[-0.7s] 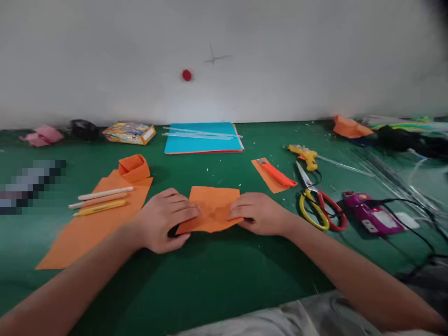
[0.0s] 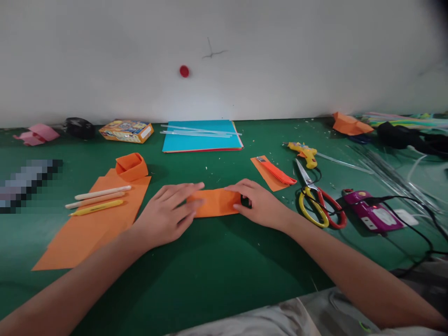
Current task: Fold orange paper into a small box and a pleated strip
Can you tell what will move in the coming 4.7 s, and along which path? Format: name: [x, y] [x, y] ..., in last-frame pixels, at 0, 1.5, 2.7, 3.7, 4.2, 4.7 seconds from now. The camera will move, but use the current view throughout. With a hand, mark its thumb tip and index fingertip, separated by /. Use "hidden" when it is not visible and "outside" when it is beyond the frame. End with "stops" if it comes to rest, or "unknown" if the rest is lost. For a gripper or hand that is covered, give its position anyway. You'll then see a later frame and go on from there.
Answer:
left hand: [192, 211]/[205, 203] [204, 229]/[217, 213] [204, 247]/[219, 211] stops
right hand: [237, 205]/[225, 189] [233, 210]/[221, 202] [235, 211]/[221, 200] [235, 211]/[221, 200] [234, 218]/[219, 209] [239, 211]/[231, 215]

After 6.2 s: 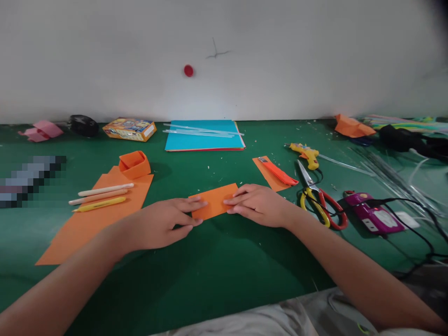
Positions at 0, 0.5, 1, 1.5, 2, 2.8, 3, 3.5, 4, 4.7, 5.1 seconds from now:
left hand: [191, 227]/[203, 225] [184, 225]/[194, 228] [186, 223]/[193, 226] [186, 221]/[194, 226] [199, 220]/[202, 192] [198, 211]/[203, 185] [195, 208]/[202, 193] [193, 210]/[200, 211] [200, 221]/[205, 210] [202, 220]/[209, 213] [202, 221]/[211, 214]
right hand: [234, 209]/[225, 212] [239, 201]/[235, 212] [224, 222]/[216, 219] [252, 201]/[248, 208] [247, 202]/[247, 212] [237, 217]/[224, 190] [233, 221]/[222, 188] [233, 207]/[225, 206] [234, 211]/[225, 198] [228, 227]/[220, 223] [230, 217]/[231, 222]

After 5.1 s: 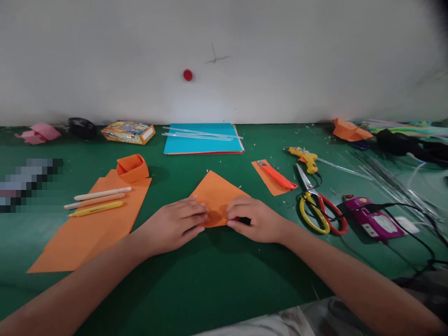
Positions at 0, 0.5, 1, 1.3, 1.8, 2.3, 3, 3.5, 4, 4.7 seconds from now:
left hand: [201, 227]/[209, 220] [202, 224]/[210, 222] [204, 228]/[220, 222] [204, 229]/[220, 221] [202, 237]/[218, 224] [201, 237]/[218, 226] [189, 232]/[207, 234] [192, 231]/[206, 234] [193, 229]/[207, 233] [192, 227]/[206, 232]
right hand: [229, 223]/[230, 228] [227, 211]/[232, 216] [226, 208]/[226, 210] [226, 208]/[226, 209] [225, 207]/[226, 210] [226, 207]/[226, 209] [225, 208]/[226, 209] [218, 235]/[213, 231] [218, 230]/[219, 230] [244, 214]/[248, 223]

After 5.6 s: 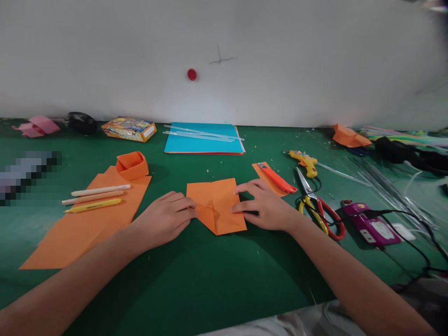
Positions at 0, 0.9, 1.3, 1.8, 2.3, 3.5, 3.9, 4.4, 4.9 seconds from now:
left hand: [191, 213]/[197, 217] [199, 228]/[211, 226] [198, 228]/[212, 225] [200, 230]/[217, 231] [201, 235]/[220, 236] [198, 241]/[223, 238] stops
right hand: [242, 210]/[232, 213] [239, 225]/[229, 221] [228, 216]/[218, 201] [223, 209]/[217, 205] [224, 210]/[217, 206] [225, 209]/[217, 206] [228, 224]/[219, 223] [246, 215]/[238, 219] [242, 214]/[232, 213]

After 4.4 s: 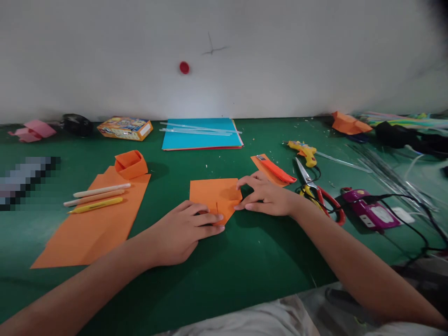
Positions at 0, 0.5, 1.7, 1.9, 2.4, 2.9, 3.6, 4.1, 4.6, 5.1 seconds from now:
left hand: [200, 233]/[224, 230] [199, 233]/[224, 231] [203, 232]/[223, 230] [203, 232]/[222, 231] [203, 232]/[222, 231] [203, 232]/[222, 231] [203, 231]/[222, 231] [202, 231]/[220, 232] [203, 228]/[210, 218] [197, 217]/[206, 216]
right hand: [246, 206]/[238, 211] [241, 206]/[232, 206] [248, 210]/[241, 215] [251, 207]/[246, 213] [245, 210]/[237, 215] [253, 196]/[250, 202] [239, 205]/[228, 196] [242, 210]/[229, 192] [245, 206]/[231, 204] [237, 217]/[234, 219]

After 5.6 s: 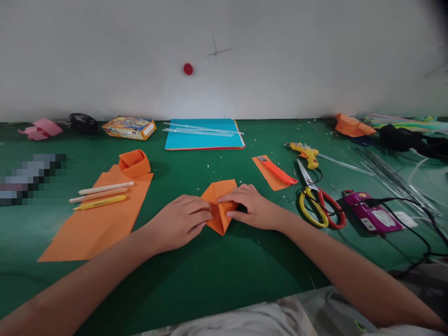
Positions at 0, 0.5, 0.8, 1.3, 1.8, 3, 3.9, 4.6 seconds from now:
left hand: [204, 220]/[211, 219] [204, 224]/[217, 222] [203, 227]/[224, 229] [201, 236]/[226, 236] [202, 237]/[225, 238] [201, 240]/[223, 234] [199, 241]/[226, 235] [199, 241]/[227, 235]
right hand: [226, 214]/[218, 203] [226, 212]/[219, 202] [228, 213]/[219, 202] [234, 224]/[225, 218] [230, 225]/[231, 222] [217, 210]/[227, 208] [220, 207]/[225, 204] [227, 211]/[225, 212]

